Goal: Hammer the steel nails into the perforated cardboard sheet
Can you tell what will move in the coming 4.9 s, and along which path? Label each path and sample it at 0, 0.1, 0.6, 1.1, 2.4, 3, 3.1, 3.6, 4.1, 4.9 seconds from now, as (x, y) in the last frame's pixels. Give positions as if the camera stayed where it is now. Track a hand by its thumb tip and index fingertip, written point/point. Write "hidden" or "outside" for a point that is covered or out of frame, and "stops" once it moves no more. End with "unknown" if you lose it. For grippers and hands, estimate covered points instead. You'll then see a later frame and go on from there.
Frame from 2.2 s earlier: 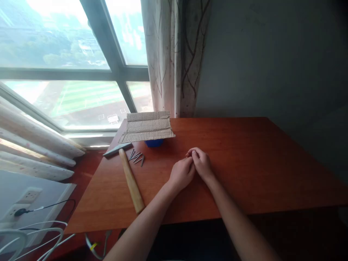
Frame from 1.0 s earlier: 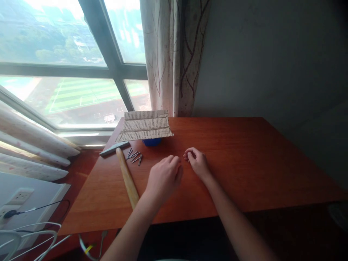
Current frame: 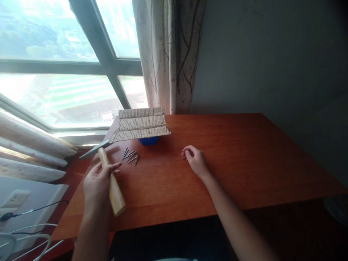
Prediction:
wooden-handled hammer: (108, 170) (106, 169) (170, 163) (212, 155) (216, 151) (213, 147) stops
perforated cardboard sheet: (141, 124) (141, 124) (141, 124) (141, 124) (142, 123) (172, 141) (177, 144) (178, 144) (176, 138) (176, 140)
blue bowl: (149, 140) (149, 140) (149, 140) (149, 140) (151, 140) (177, 163) stops
right hand: (186, 151)/(183, 153) (186, 151)/(183, 153) (185, 150)/(180, 153) (208, 138)/(209, 143) (215, 136)/(217, 134) (210, 144)/(207, 139) (209, 146)/(206, 142) (205, 152)/(205, 145) (203, 149)/(204, 141) (201, 152)/(202, 144)

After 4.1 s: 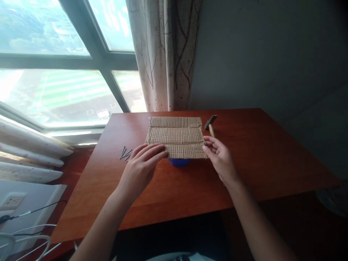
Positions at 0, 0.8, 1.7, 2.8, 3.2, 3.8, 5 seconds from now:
left hand: (158, 160)/(168, 153) (156, 160)/(167, 153) (172, 166)/(183, 159) (175, 165)/(183, 159) (175, 167)/(184, 159) (129, 157)/(129, 152) (128, 159)/(132, 157)
right hand: (203, 147)/(203, 138) (201, 149)/(201, 141) (201, 149)/(201, 141) (201, 147)/(200, 139) (191, 156)/(187, 151) (212, 146)/(209, 139) (223, 145)/(222, 142)

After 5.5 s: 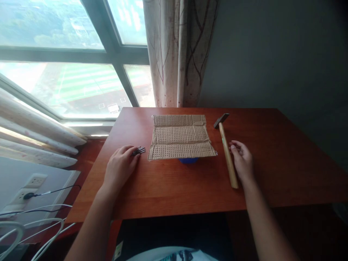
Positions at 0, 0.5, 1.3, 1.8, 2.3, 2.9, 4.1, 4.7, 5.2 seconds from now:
steel nail: hidden hidden hidden hidden hidden hidden hidden (189, 146) (199, 147)
left hand: (138, 154)/(138, 149) (138, 153)/(139, 152) (148, 145)/(146, 139) (143, 142)/(141, 137) (141, 144)/(139, 138) (134, 153)/(136, 148) (139, 155)/(138, 156) (189, 149)/(187, 149) (198, 149)/(198, 150)
right hand: (232, 145)/(232, 142) (231, 146)/(231, 142) (230, 146)/(230, 143) (230, 147)/(230, 143) (230, 147)/(230, 143) (231, 147)/(229, 144) (231, 146)/(229, 143) (220, 137)/(218, 136) (220, 136)/(218, 136)

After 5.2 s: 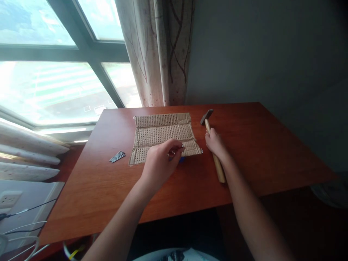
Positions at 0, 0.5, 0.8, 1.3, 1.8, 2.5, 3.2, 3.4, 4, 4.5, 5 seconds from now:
wooden-handled hammer: (214, 144) (214, 144) (214, 144) (214, 144) (218, 146) (230, 156) (225, 159) (228, 157) (226, 159) (221, 163) (223, 164)
left hand: (181, 150)/(182, 151) (181, 150)/(182, 151) (181, 151)/(182, 151) (182, 151)/(182, 152) (182, 151)/(183, 152) (181, 151)/(184, 152) (181, 152)/(183, 153) (181, 152)/(184, 152) (178, 153)/(181, 150) (174, 157)/(176, 154) (173, 159)/(177, 155)
right hand: (206, 134)/(205, 133) (207, 133)/(204, 133) (207, 134)/(205, 133) (207, 134)/(205, 133) (208, 132)/(209, 137) (217, 159)/(220, 168) (212, 160)/(220, 171) (216, 160)/(222, 170) (215, 160)/(219, 170) (210, 163)/(211, 170) (212, 164)/(213, 171)

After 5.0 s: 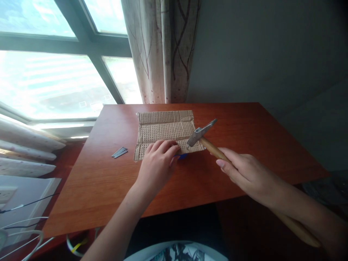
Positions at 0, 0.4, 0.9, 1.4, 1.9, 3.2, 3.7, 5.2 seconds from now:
wooden-handled hammer: (226, 160) (228, 159) (224, 161) (223, 161) (251, 140) (254, 133) (250, 130) (243, 131)
steel nail: hidden hidden hidden hidden hidden hidden (176, 147) (187, 147)
left hand: (177, 155)/(180, 151) (178, 153)/(182, 149) (177, 154)/(182, 151) (176, 155)/(182, 151) (137, 151)/(139, 141) (123, 156)/(122, 158) (173, 150)/(174, 148) (183, 146)/(185, 148)
right hand: (217, 160)/(217, 166) (218, 159)/(217, 164) (214, 160)/(209, 162) (213, 160)/(207, 161) (236, 134)/(232, 136) (249, 123)/(244, 136) (246, 122)/(239, 135) (237, 123)/(236, 136)

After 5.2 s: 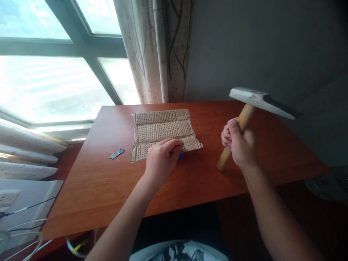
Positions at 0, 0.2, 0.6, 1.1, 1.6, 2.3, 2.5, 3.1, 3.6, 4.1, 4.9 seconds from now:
wooden-handled hammer: (238, 129) (226, 143) (224, 143) (218, 148) (217, 148) (214, 150) (217, 148) (214, 150) (245, 133) stops
left hand: (179, 146)/(182, 147) (179, 146)/(183, 148) (179, 146)/(183, 148) (179, 147)/(182, 149) (179, 148)/(180, 151) (177, 150)/(177, 149) (178, 150)/(178, 149) (177, 150)/(178, 149) (134, 148)/(136, 142) (118, 156)/(119, 155) (126, 149)/(121, 144)
right hand: (231, 121)/(232, 134) (213, 140)/(218, 145) (211, 144)/(225, 155) (206, 146)/(220, 157) (206, 148)/(215, 159) (204, 149)/(214, 159) (204, 149)/(214, 159) (203, 151)/(213, 158) (233, 126)/(235, 140) (236, 128)/(234, 140) (236, 127)/(235, 141)

